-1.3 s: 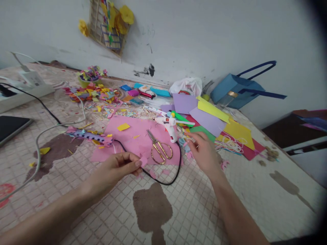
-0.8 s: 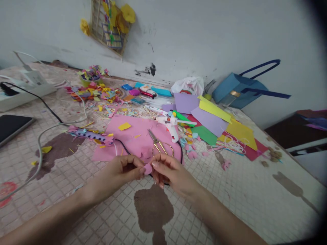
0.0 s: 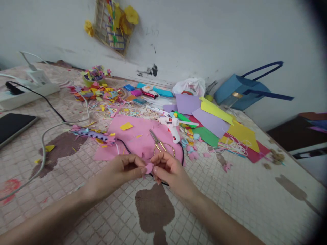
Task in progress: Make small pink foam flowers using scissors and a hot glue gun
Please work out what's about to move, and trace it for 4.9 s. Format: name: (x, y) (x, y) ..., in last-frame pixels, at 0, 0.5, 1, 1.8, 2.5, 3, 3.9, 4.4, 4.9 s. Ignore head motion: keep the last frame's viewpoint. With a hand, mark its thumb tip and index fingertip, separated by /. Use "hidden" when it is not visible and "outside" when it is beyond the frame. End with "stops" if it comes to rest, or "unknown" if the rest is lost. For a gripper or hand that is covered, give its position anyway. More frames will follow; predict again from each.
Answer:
right hand: (152, 169)/(152, 162) (153, 166)/(154, 166) (202, 141)/(199, 141) (194, 146)/(193, 147) (191, 141)/(183, 134) (192, 137)/(190, 137) (191, 132)/(187, 131) (200, 136)/(196, 137) (209, 155)/(212, 157)

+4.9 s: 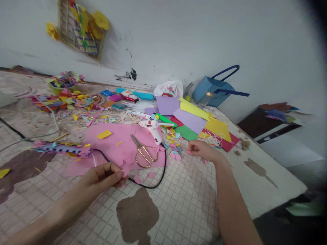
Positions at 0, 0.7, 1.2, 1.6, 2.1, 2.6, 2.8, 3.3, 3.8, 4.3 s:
small pink foam petal piece: (125, 171) (126, 172) (125, 172) (124, 175) (126, 177) (124, 171) (124, 168) (123, 173) (118, 170) (125, 180)
small pink foam petal: (189, 151) (184, 135) (161, 148) (127, 173) (127, 174) (126, 170) (127, 168) (125, 179) (153, 145) (157, 149)
left hand: (126, 172)/(123, 181) (127, 173)/(124, 181) (125, 172)/(122, 180) (126, 173)/(123, 179) (127, 177)/(126, 180) (121, 171)/(123, 172) (121, 168)/(121, 175) (124, 171)/(124, 178) (119, 166)/(118, 173) (122, 179)/(125, 185)
right hand: (189, 152)/(191, 154) (185, 135)/(187, 137) (164, 151)/(163, 151) (136, 177)/(130, 181) (134, 179)/(129, 181) (124, 177)/(128, 177) (128, 170)/(131, 172) (130, 175)/(130, 178) (156, 147)/(156, 147) (163, 151)/(160, 149)

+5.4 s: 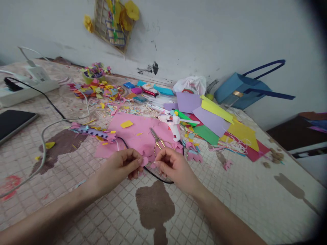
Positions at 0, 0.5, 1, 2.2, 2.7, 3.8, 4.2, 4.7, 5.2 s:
left hand: (145, 160)/(141, 167) (147, 163)/(145, 170) (150, 165)/(146, 173) (151, 168)/(145, 174) (150, 164)/(146, 172) stops
right hand: (156, 163)/(158, 164) (150, 164)/(148, 158) (154, 154)/(149, 161) (148, 164)/(150, 169) stops

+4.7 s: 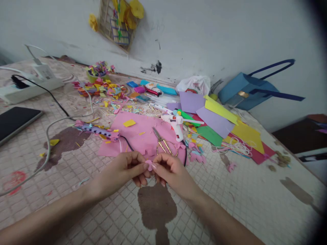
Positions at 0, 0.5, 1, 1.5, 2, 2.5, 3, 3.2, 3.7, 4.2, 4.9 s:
small pink foam petal piece: (149, 165) (149, 165) (148, 165) (148, 165) (148, 166) (150, 162) (147, 168) (129, 165) (107, 162) (116, 160) (117, 165)
left hand: (153, 165)/(148, 171) (152, 165)/(149, 169) (153, 165)/(148, 171) (153, 164)/(147, 171) (152, 163)/(147, 169) (151, 159)/(148, 168) (150, 166)/(144, 173) (130, 164)/(124, 171) (110, 162)/(106, 169) (112, 158)/(111, 168) (116, 164)/(117, 168)
right hand: (151, 165)/(154, 170) (152, 163)/(154, 169) (150, 164)/(151, 171) (153, 160)/(151, 171) (152, 162)/(152, 171) (152, 161)/(155, 169) (155, 158)/(155, 166) (159, 155)/(159, 163) (131, 164)/(129, 166) (121, 161)/(123, 164) (122, 164)/(123, 167)

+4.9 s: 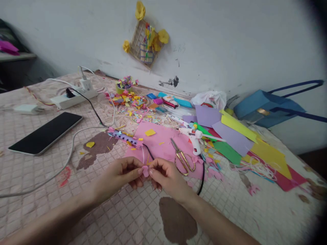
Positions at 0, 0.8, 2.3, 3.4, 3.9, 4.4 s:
small pink foam petal piece: (146, 171) (146, 174) (153, 170) (168, 166) stops
left hand: (147, 171)/(145, 175) (146, 170)/(147, 174) (153, 168)/(154, 169) (169, 164)/(166, 170) (168, 162)/(165, 169) (169, 165)/(166, 171)
right hand: (149, 171)/(150, 174) (149, 169)/(148, 175) (154, 169)/(157, 173) (170, 165)/(170, 171) stops

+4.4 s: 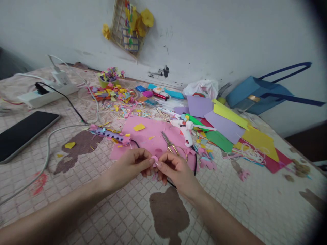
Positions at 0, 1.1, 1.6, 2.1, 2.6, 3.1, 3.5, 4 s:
left hand: (157, 160)/(154, 167) (158, 162)/(155, 167) (157, 166)/(154, 171) (158, 167)/(153, 171) (158, 166)/(155, 168) (156, 164)/(154, 169) stops

